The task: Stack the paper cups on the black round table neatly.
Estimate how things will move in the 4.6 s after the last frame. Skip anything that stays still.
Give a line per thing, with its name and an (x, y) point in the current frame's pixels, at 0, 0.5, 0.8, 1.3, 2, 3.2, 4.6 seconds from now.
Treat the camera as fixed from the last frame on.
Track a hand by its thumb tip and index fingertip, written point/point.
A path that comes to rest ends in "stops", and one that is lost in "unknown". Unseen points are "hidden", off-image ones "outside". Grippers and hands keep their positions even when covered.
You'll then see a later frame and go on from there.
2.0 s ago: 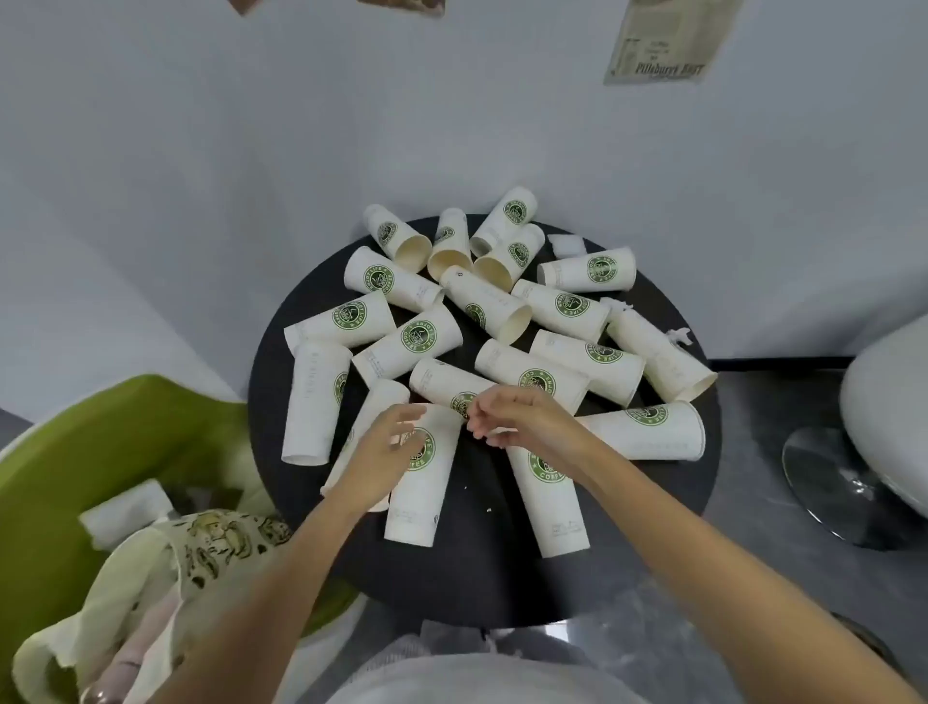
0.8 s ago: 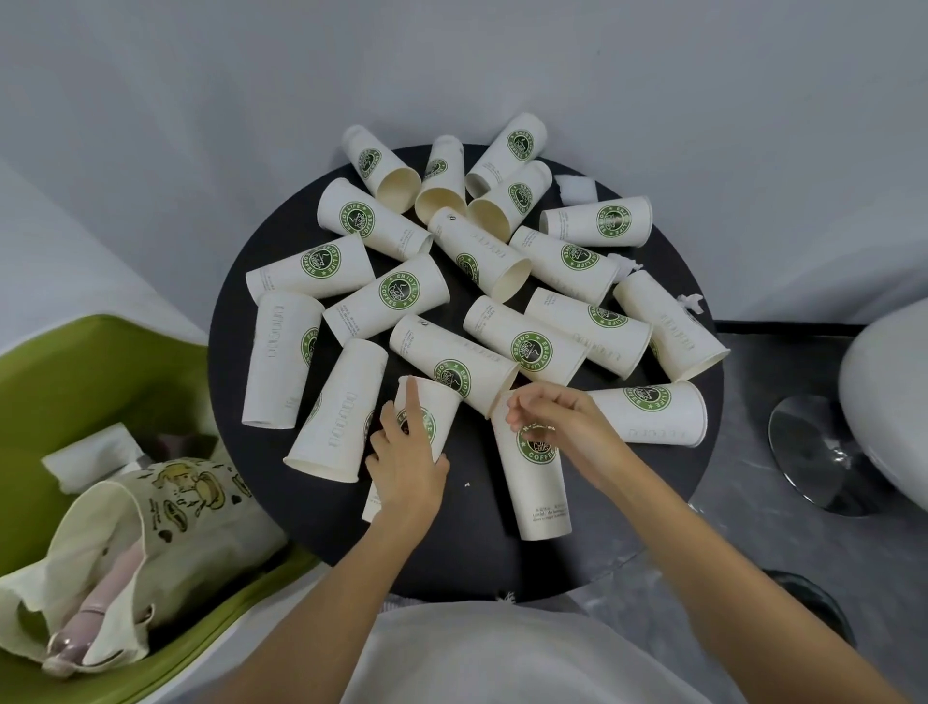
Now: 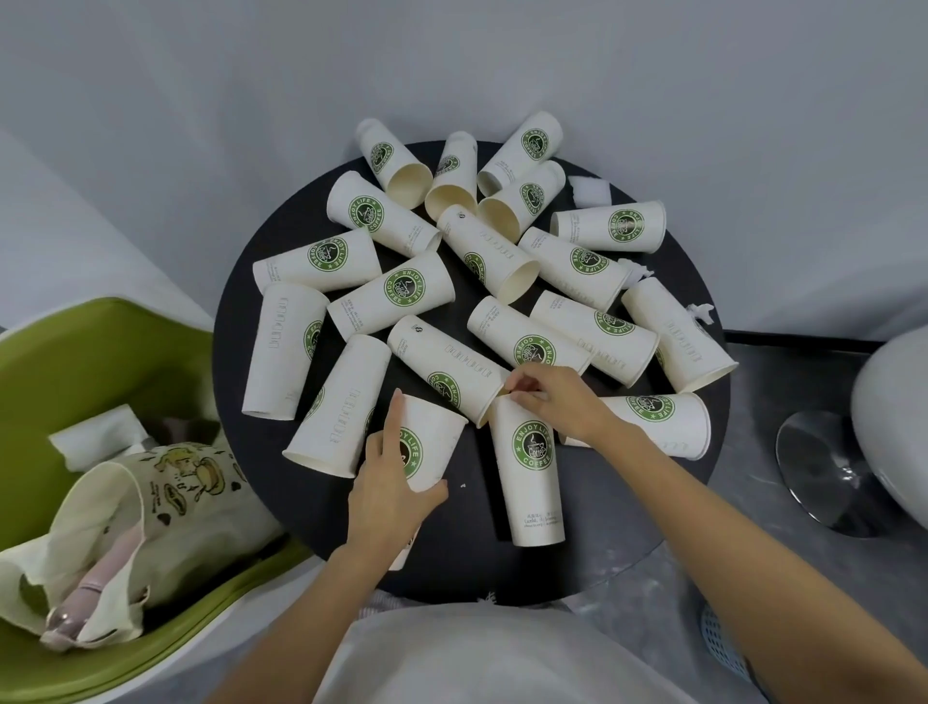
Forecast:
white paper cup with green logo: (416, 467) (409, 475) (412, 474) (418, 470) (416, 471) (391, 466) (400, 465)
white paper cup with green logo: (528, 469) (530, 473) (540, 426) (509, 378) (457, 387) hidden hidden
white paper cup with green logo: (448, 367) (448, 367) (448, 367) (448, 367) (448, 367) (472, 362) (433, 377)
left hand: (446, 482)/(391, 391) (439, 482)/(389, 388) (440, 489)/(399, 385) (447, 496)/(425, 381) (465, 476)/(424, 368) (429, 464)/(387, 373) (448, 459)/(412, 357)
right hand: (516, 398)/(508, 395) (520, 396)/(508, 397) (564, 347)/(545, 342) (559, 319)/(542, 303) (458, 397)/(442, 372) (524, 374)/(528, 342) (449, 374)/(425, 352)

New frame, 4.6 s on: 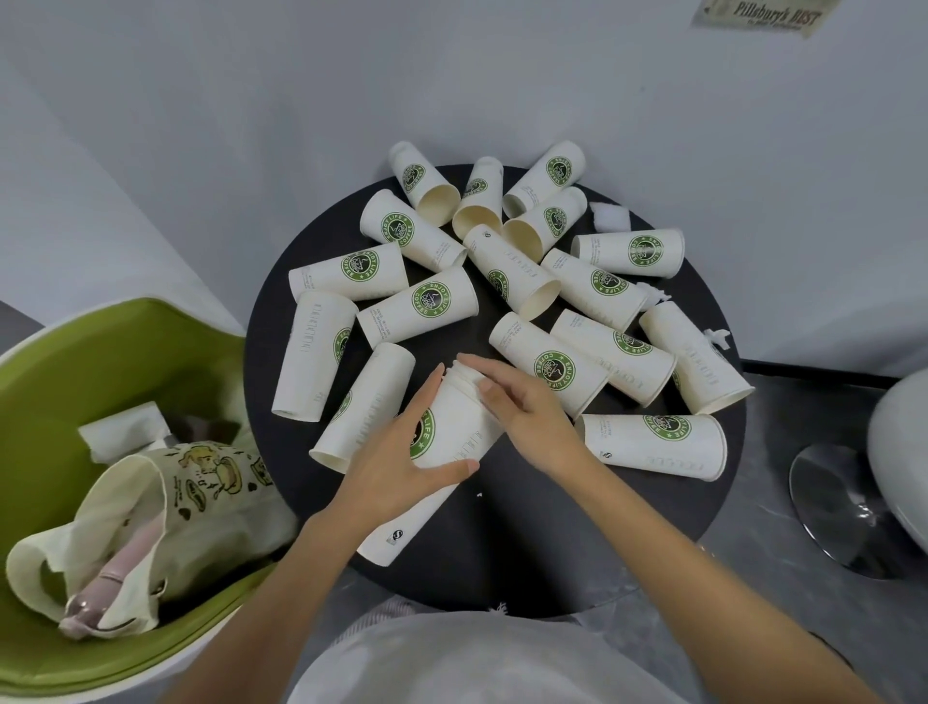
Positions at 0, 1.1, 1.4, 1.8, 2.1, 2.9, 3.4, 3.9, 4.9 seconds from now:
white paper cup with green logo: (426, 467) (324, 455) (325, 435) (321, 435) (326, 439) (351, 457) (370, 453) (382, 460) (251, 439)
white paper cup with green logo: (419, 306) (419, 306) (413, 306) (423, 306) (441, 280) (414, 340) (411, 345) (424, 356) hidden
white paper cup with green logo: (315, 356) (315, 356) (315, 356) (315, 356) (315, 356) (315, 356) (315, 356) (315, 356) (303, 324)
left hand: (472, 464)/(442, 364) (364, 433)/(299, 352) (357, 411)/(293, 334) (355, 410)/(293, 333) (361, 414)/(299, 337) (393, 441)/(338, 348) (416, 435)/(364, 340) (428, 443)/(378, 350) (286, 409)/(213, 343)
right hand: (478, 381)/(455, 360) (467, 278)/(465, 259) (456, 277)/(456, 255) (472, 287)/(462, 266) (496, 261)/(484, 234) (442, 302)/(418, 286) (420, 339)/(394, 322) (443, 354)/(426, 327) (325, 286)/(310, 284)

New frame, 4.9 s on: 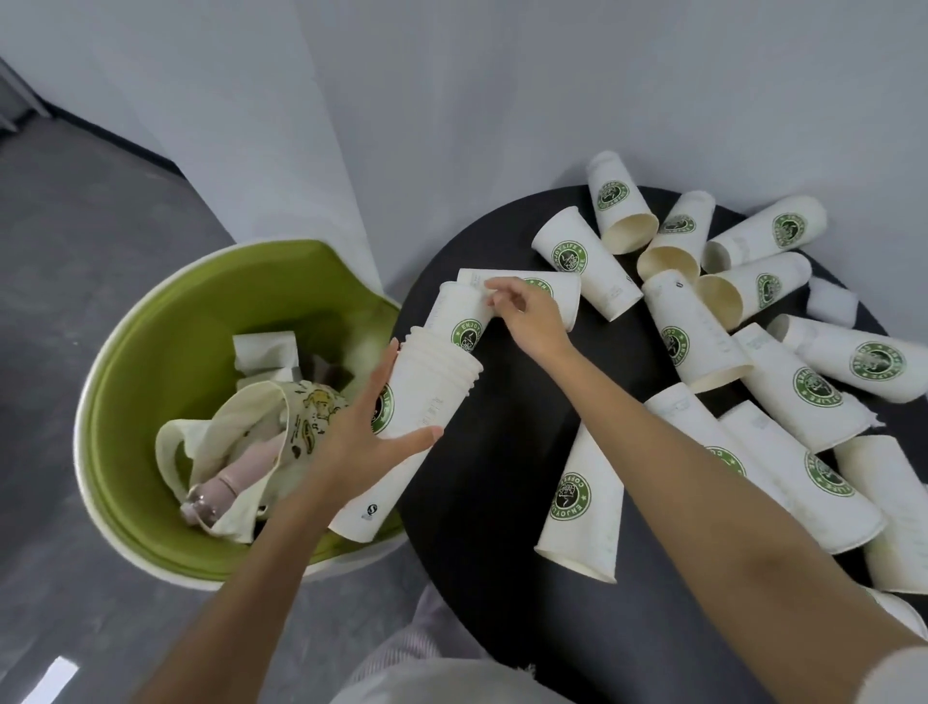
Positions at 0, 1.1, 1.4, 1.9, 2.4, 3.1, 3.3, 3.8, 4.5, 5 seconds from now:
white paper cup with green logo: (399, 443) (397, 470) (423, 483) (481, 497) (506, 512) (457, 518) (451, 516) (446, 519) (439, 511) (444, 500)
white paper cup with green logo: (455, 319) (513, 366) (578, 350) (611, 396) (605, 409) hidden hidden hidden hidden hidden
white paper cup with green logo: (586, 501) (586, 501) (586, 501) (586, 501) (586, 501) (586, 501) (567, 469) (559, 466) (571, 467) (608, 397)
left hand: (437, 424)/(392, 334) (439, 453)/(396, 352) (468, 472)/(434, 361) (531, 492)/(510, 374) (561, 499)/(546, 391) (493, 495)/(475, 411) (487, 496)/(469, 410) (483, 499)/(463, 411) (476, 492)/(451, 404) (481, 489)/(456, 392)
right hand: (499, 298)/(484, 289) (550, 338)/(531, 320) (651, 320)/(635, 295) (644, 357)/(624, 329) (606, 406)/(587, 378) (572, 530)/(549, 485) (575, 596)/(536, 520) (593, 557)/(524, 521) (582, 558)/(527, 510) (610, 476)/(650, 390)

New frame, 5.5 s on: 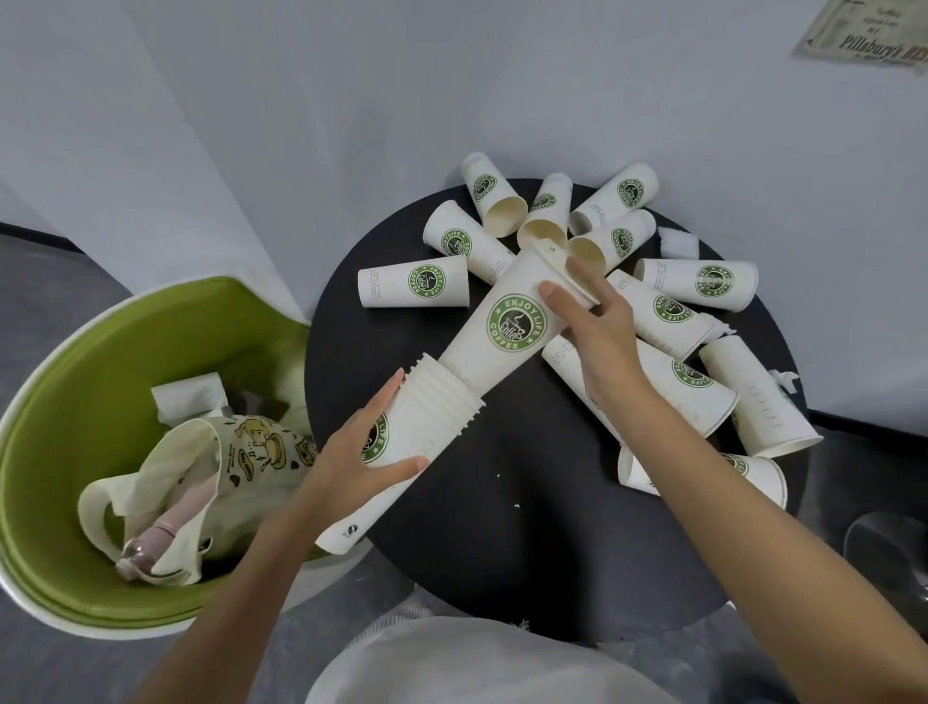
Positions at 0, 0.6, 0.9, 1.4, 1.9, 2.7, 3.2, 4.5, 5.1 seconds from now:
white paper cup with green logo: (393, 462) (414, 468) (421, 468) (417, 449) (399, 399) (383, 397) (392, 414) (428, 435) (469, 441)
white paper cup with green logo: (515, 319) (491, 353) (483, 345) (467, 322) hidden hidden hidden hidden hidden
white paper cup with green logo: (415, 283) (415, 283) (415, 283) (415, 283) (415, 283) (432, 268) (500, 296) (494, 335) hidden
left hand: (423, 458)/(397, 367) (458, 459)/(426, 360) (456, 445)/(426, 357) (456, 422)/(424, 341) (433, 376)/(391, 310) (417, 377)/(377, 312) (425, 398)/(395, 320) (470, 419)/(444, 336) (505, 435)/(488, 348)
right hand: (541, 287)/(561, 260) (485, 355)/(492, 341) (496, 359)/(492, 326) (479, 351)/(468, 324) (474, 286)/(475, 267) (484, 274)/(478, 245) (552, 266)/(539, 243) (503, 336)/(485, 317) (677, 404)/(670, 390)

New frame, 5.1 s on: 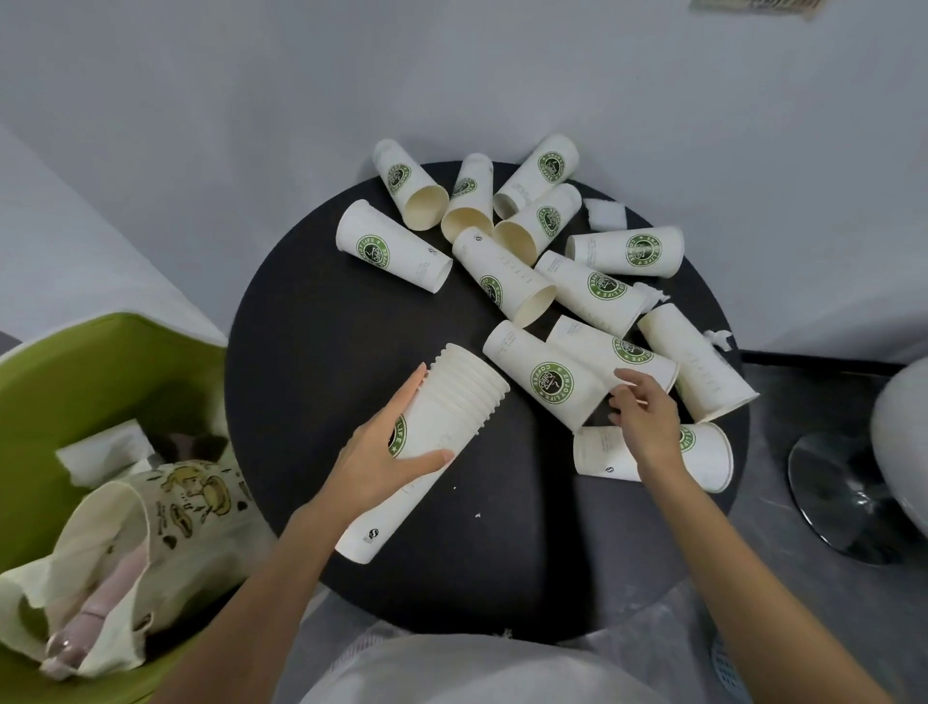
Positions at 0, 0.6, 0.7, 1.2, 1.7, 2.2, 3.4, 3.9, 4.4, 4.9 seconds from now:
white paper cup with green logo: (412, 467) (414, 473) (408, 474) (396, 476) (412, 485) (427, 492) (500, 490) (481, 493) (466, 503) (459, 509)
white paper cup with green logo: (545, 375) (536, 375) (532, 373) (552, 349) (517, 371) (509, 373) hidden hidden hidden hidden
white paper cup with green logo: (655, 454) (655, 454) (655, 454) (655, 454) (655, 454) (655, 454) (658, 452) (651, 456) (650, 414) (599, 423)
left hand: (450, 454)/(419, 362) (454, 459)/(427, 368) (447, 460)/(422, 370) (435, 465)/(413, 370) (463, 480)/(443, 374) (477, 477)/(462, 382) (557, 482)/(546, 388) (537, 484)/(526, 391) (517, 501)/(518, 402) (504, 508)/(518, 410)
right hand: (620, 387)/(612, 372) (581, 394)/(581, 372) (579, 391)/(578, 369) (632, 335)/(614, 307) (540, 356)/(518, 328) (517, 380)/(500, 358) (737, 436)/(723, 417) (716, 453)/(703, 435) (733, 409)/(721, 385) (631, 406)/(616, 380)

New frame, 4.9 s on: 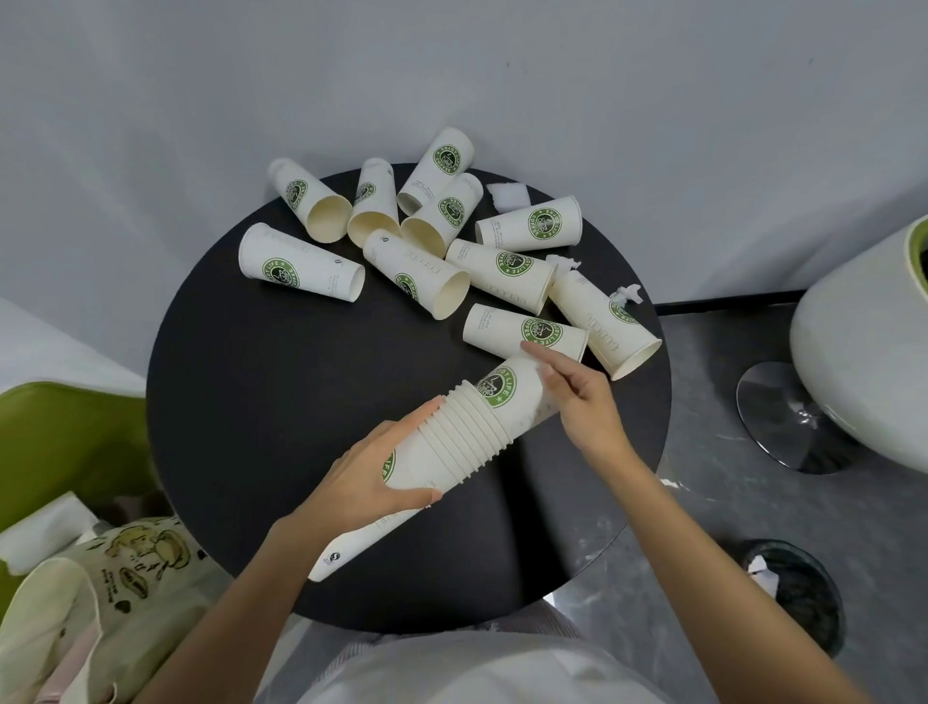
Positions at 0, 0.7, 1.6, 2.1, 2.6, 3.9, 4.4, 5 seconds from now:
white paper cup with green logo: (392, 501) (400, 501) (412, 473) (396, 472) (388, 480) (413, 485) (434, 474) (436, 467)
white paper cup with green logo: (518, 392) (490, 385) hidden hidden hidden hidden hidden hidden
white paper cup with green logo: (525, 334) (525, 334) (525, 334) (524, 333) (528, 327) (496, 355) hidden hidden
left hand: (437, 490)/(434, 395) (459, 480)/(446, 383) (464, 449)/(435, 359) (447, 446)/(418, 360) (440, 456)/(413, 366) (482, 457)/(456, 355) (502, 445)/(480, 350) (501, 438)/(478, 351)
right hand: (540, 369)/(522, 347) (491, 388)/(477, 365) (592, 351)/(596, 327) (564, 352)/(564, 322) (595, 308)/(588, 277) (504, 357)/(486, 334) (630, 361)/(623, 338) (609, 351)/(625, 329)

